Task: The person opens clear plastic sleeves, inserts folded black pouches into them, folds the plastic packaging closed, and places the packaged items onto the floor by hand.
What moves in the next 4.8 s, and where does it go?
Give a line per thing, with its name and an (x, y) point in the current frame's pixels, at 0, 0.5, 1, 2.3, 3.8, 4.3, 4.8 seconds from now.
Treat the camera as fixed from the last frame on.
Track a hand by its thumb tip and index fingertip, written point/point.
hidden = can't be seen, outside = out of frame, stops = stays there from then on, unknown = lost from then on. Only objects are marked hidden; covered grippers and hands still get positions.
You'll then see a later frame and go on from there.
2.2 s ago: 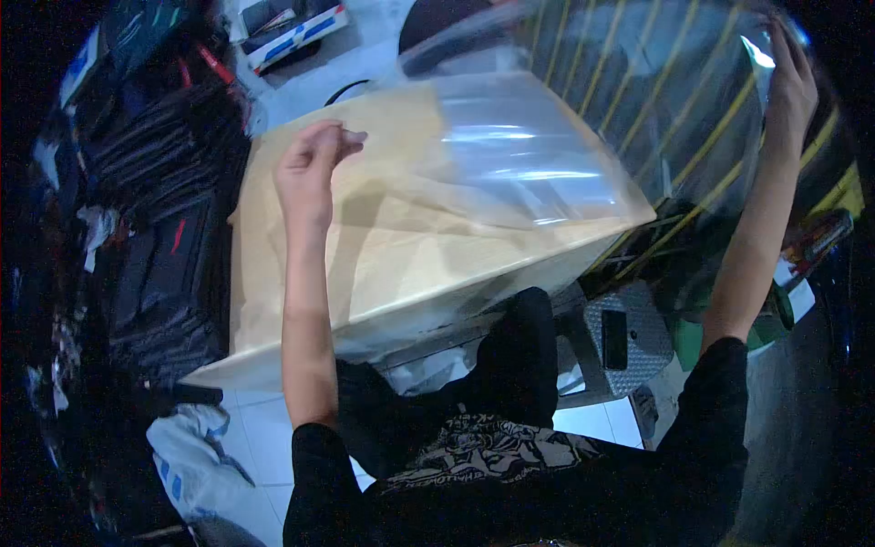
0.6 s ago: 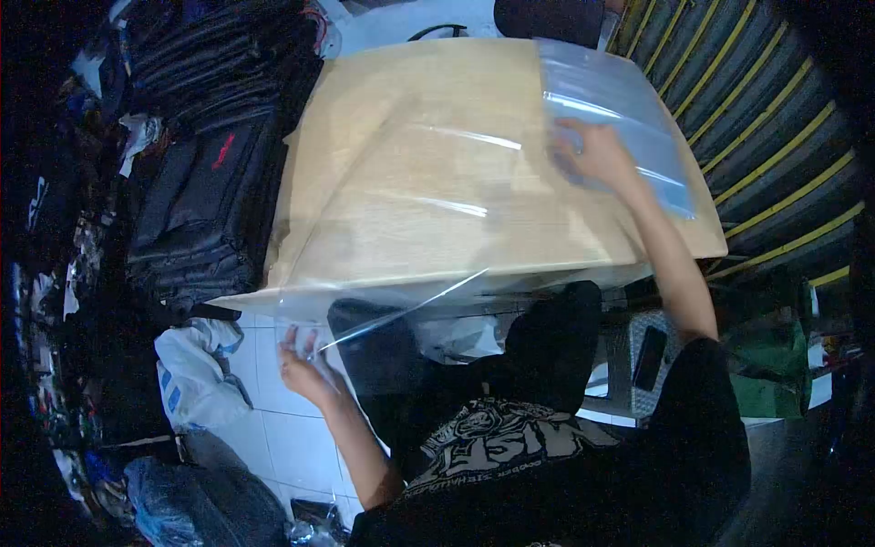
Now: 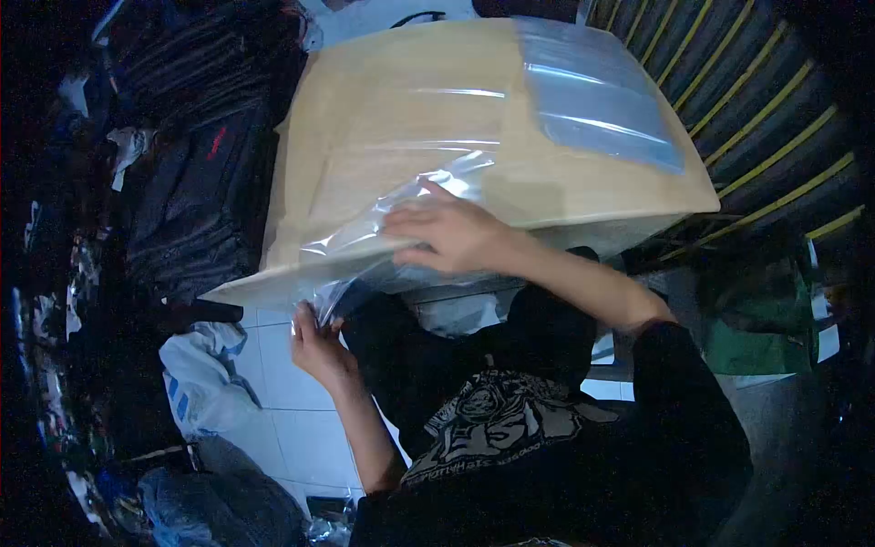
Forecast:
clear plastic sleeve: (407, 185) (429, 170) (432, 167) (396, 145) (403, 153) (422, 148) (429, 165)
left hand: (301, 308)/(307, 302) (362, 264)/(352, 260) (403, 263)/(384, 237) outside (271, 73)/(274, 55) (367, 1)/(296, 22) (360, 16)/(292, 40)
right hand: (403, 261)/(388, 228) (410, 289)/(399, 255) (410, 210)/(409, 195) (420, 238)/(422, 213) (478, 4)/(449, 6) (435, 13)/(443, 2) (414, 53)/(455, 22)

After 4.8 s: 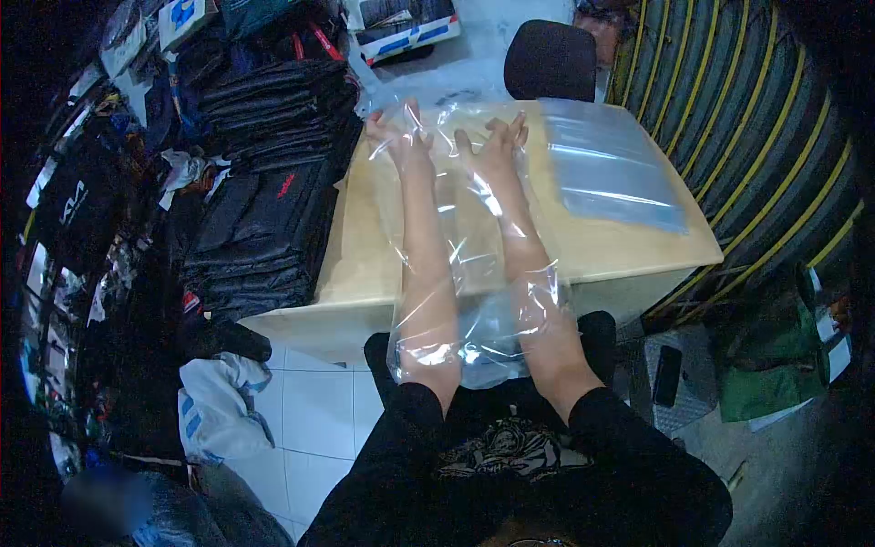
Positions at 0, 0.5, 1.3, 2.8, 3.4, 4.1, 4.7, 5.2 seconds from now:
clear plastic sleeve: (468, 230) (474, 238) (472, 242) (469, 240) (490, 219) (423, 228) (380, 202) (380, 202)
left hand: (421, 103)/(364, 112) (424, 130)/(381, 129) (426, 129)/(374, 138) (370, 156)/(396, 143) (440, 148)/(451, 137) (415, 271)/(434, 273) (225, 291)/(234, 283) (218, 248)/(219, 249)
right hand: (459, 137)/(491, 111) (472, 147)/(511, 129) (465, 139)/(480, 121) (451, 171)/(469, 145) (423, 198)/(472, 143) (454, 342)/(434, 327) (266, 266)/(252, 233) (265, 251)/(242, 227)

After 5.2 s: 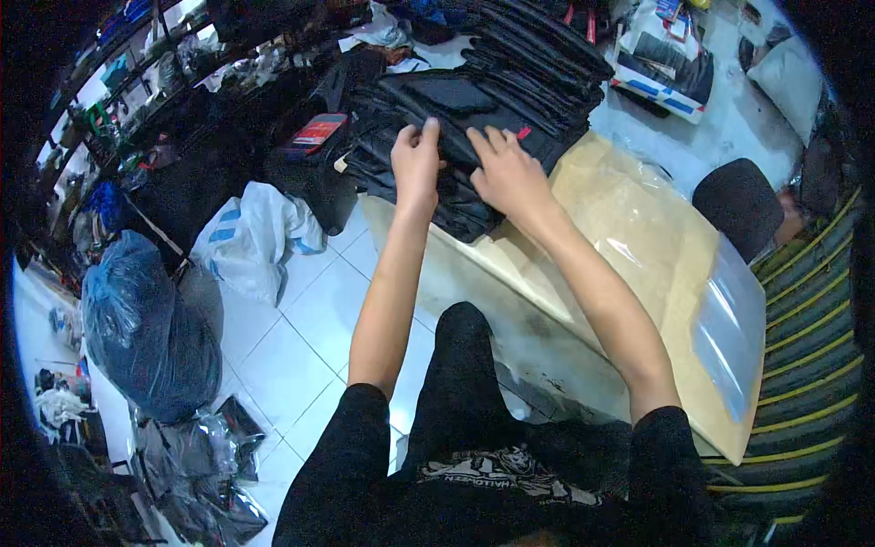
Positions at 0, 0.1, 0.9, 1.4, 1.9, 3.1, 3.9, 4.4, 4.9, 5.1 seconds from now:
clear plastic sleeve: (622, 230) (622, 230) (622, 230) (622, 230) (622, 230) (656, 275) (668, 267) (667, 258) (656, 255) (670, 263)
black pouch with red logo: (458, 112) (456, 104) (377, 199) (396, 192) (569, 290) (651, 422) (682, 402) (654, 375) (644, 354) (661, 359)
left hand: (438, 124)/(426, 125) (430, 116)/(434, 122) (243, 258)/(250, 224) (391, 293)/(349, 260) (516, 396)/(515, 348) (645, 299)/(652, 292) (667, 326)/(672, 320) (647, 329)/(646, 318) (629, 326)/(634, 316) (648, 337)/(663, 316)
right hand: (480, 167)/(477, 130) (491, 148)/(485, 115) (489, 235)/(493, 152) (420, 310)/(452, 281) (597, 374)/(619, 311) (650, 447)/(680, 380) (674, 370)/(715, 321) (679, 336)/(686, 316) (710, 388)/(694, 373) (686, 453)/(682, 415)

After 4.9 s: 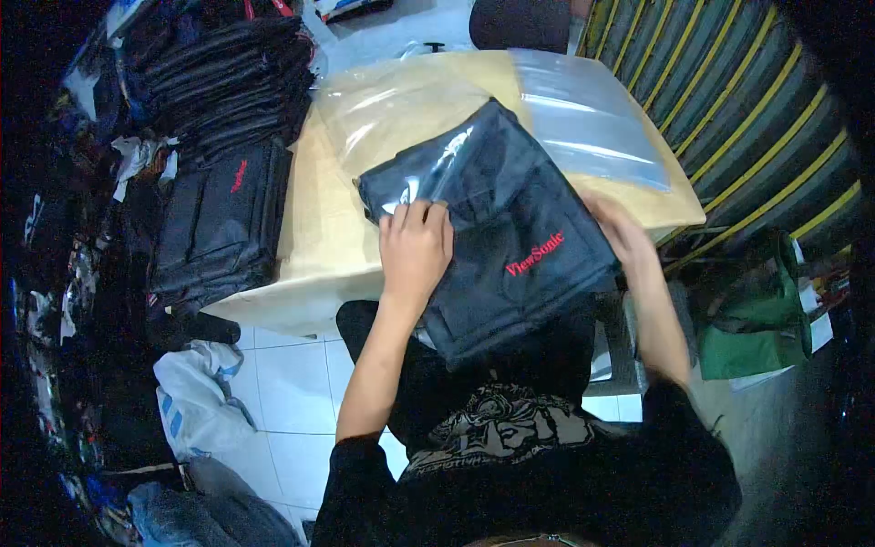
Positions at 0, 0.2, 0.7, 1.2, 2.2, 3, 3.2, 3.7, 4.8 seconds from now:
clear plastic sleeve: (410, 137) (426, 131) (434, 122) (426, 134) (452, 197) (463, 214) (457, 208) (448, 197) (457, 207)
black pouch with red logo: (485, 230) (500, 222) (482, 190) (437, 153) (435, 154) (456, 179) (447, 162) (447, 162) (448, 170)
left hand: (445, 219)/(442, 206) (470, 213)/(465, 183) (530, 136)/(526, 126) (529, 140)/(527, 131) (543, 260)/(569, 225) (395, 300)/(391, 276) (404, 344)/(403, 314) (449, 197)/(454, 160) (393, 276)/(366, 255)
right hand: (593, 196)/(567, 193) (624, 276)/(590, 242) (539, 198)/(545, 178) (495, 197)/(491, 222) (453, 177)/(447, 185) (518, 229)/(522, 214) (513, 209)/(501, 210) (491, 411)/(460, 375) (542, 231)/(552, 200)

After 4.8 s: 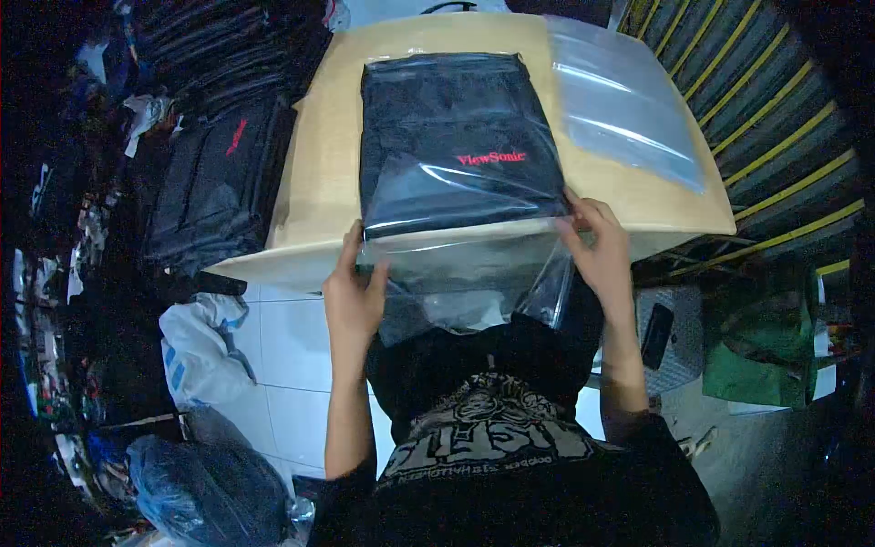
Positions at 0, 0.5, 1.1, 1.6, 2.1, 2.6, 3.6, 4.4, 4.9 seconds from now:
clear plastic sleeve: (462, 185) (470, 207) (458, 215) (304, 481) (373, 435) outside outside hidden hidden
black pouch with red logo: (458, 141) (463, 163) (452, 174) (272, 456) (401, 439) outside outside hidden hidden
left hand: (386, 254)/(360, 229) (396, 256)/(396, 265) (394, 282)/(397, 290) outside (341, 457)/(343, 454) outside (339, 498)/(345, 500) (519, 220)/(527, 209) (544, 93)/(561, 74)
right hand: (559, 220)/(575, 187) (574, 234)/(567, 249) (578, 239)/(569, 252) (360, 441)/(346, 436) (339, 379)/(347, 386) (327, 358)/(330, 365) (371, 331)/(374, 333) (635, 140)/(645, 123) (635, 140)/(634, 136)

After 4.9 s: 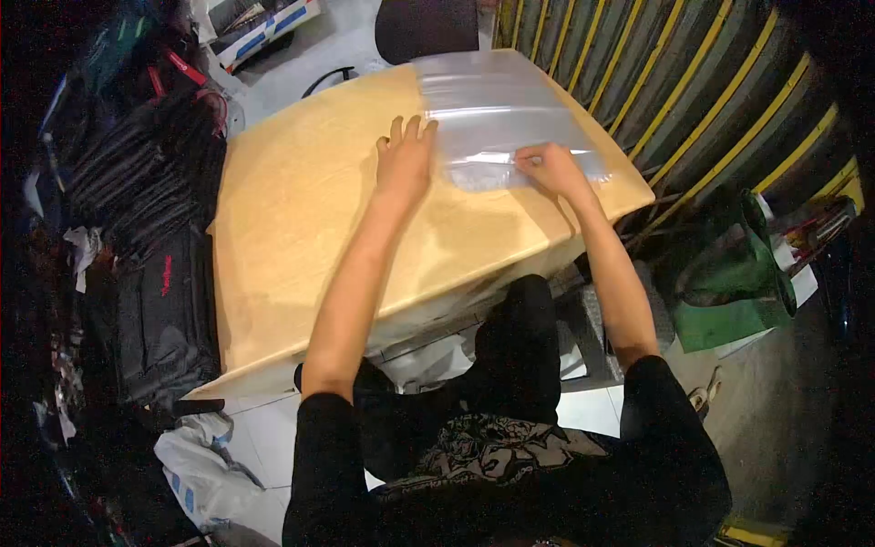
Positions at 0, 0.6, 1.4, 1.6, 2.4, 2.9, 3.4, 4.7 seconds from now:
clear plastic sleeve: (506, 120) (509, 87) (365, 128) (326, 145) (299, 200) (302, 233) (317, 256) (334, 258)
left hand: (417, 153)/(428, 127) (430, 86)/(424, 74) unknown
right hand: (519, 160)/(519, 155) (573, 20)/(565, 3) unknown

